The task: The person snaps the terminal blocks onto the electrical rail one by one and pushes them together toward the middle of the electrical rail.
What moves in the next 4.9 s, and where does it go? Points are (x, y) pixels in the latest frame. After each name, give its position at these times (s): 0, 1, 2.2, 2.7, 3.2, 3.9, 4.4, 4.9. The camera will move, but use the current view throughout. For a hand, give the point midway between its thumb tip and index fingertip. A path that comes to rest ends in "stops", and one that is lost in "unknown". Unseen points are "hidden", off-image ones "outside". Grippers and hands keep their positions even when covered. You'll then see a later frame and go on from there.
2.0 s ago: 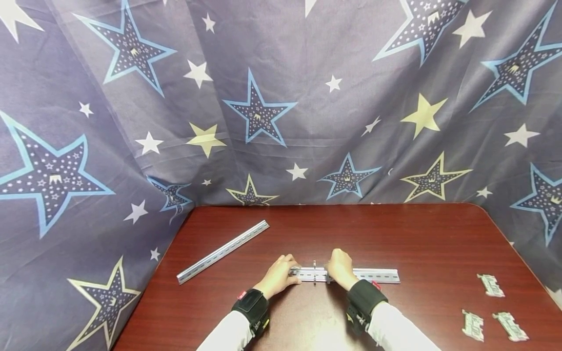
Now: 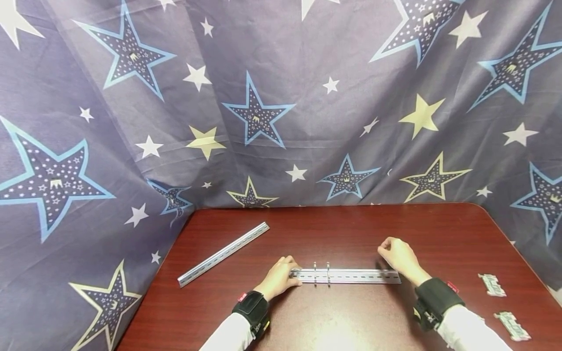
right hand: (370, 248) (426, 257) (475, 272) (479, 284) (477, 284) unknown

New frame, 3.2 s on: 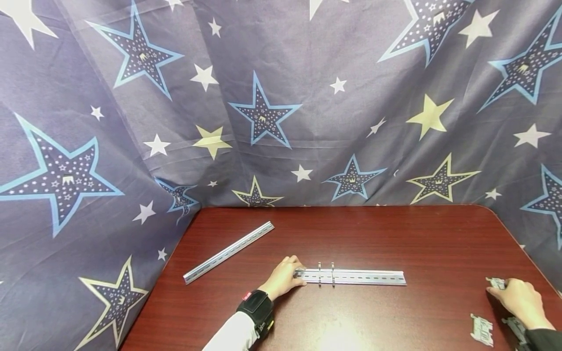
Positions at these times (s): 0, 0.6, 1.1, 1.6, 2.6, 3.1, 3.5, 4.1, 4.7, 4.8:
grey terminal block: (500, 288) (498, 287) (497, 286) (492, 282) (478, 276) (455, 265) (438, 261) (414, 260) (381, 260) (377, 261)

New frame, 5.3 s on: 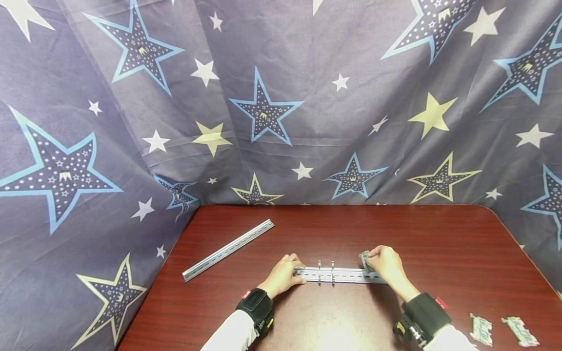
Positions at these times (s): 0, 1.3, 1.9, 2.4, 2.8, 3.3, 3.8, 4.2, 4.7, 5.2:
grey terminal block: (366, 261) (350, 273) stops
right hand: (358, 258) (342, 269) (340, 270) (340, 270) (340, 269) (337, 266) (338, 264) (337, 266) (336, 268) (342, 261)

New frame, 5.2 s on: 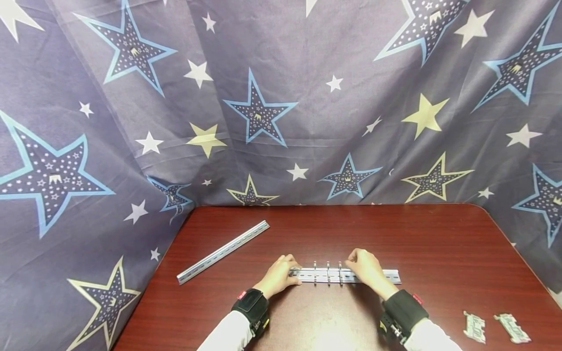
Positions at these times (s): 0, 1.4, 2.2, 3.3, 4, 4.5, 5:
left hand: (292, 275) (292, 276) (292, 275) (291, 275) (295, 262) (310, 261) (317, 264)
right hand: (337, 261) (365, 266) (367, 274) stops

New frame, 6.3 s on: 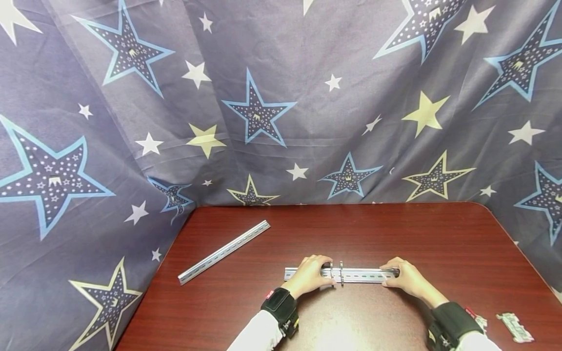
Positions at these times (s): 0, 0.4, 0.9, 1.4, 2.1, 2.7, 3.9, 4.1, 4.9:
left hand: (323, 269) (326, 270) (328, 270) (330, 270) (331, 270) (326, 265) (308, 269) stops

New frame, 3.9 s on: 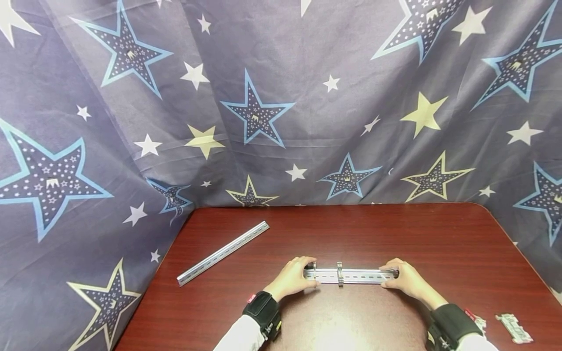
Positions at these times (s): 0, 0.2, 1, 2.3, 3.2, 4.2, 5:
grey terminal block: (314, 273) (315, 273) (318, 274) (332, 274) stops
left hand: (307, 270) (306, 270) (309, 271) (323, 271) (327, 271) (312, 271) (292, 274)

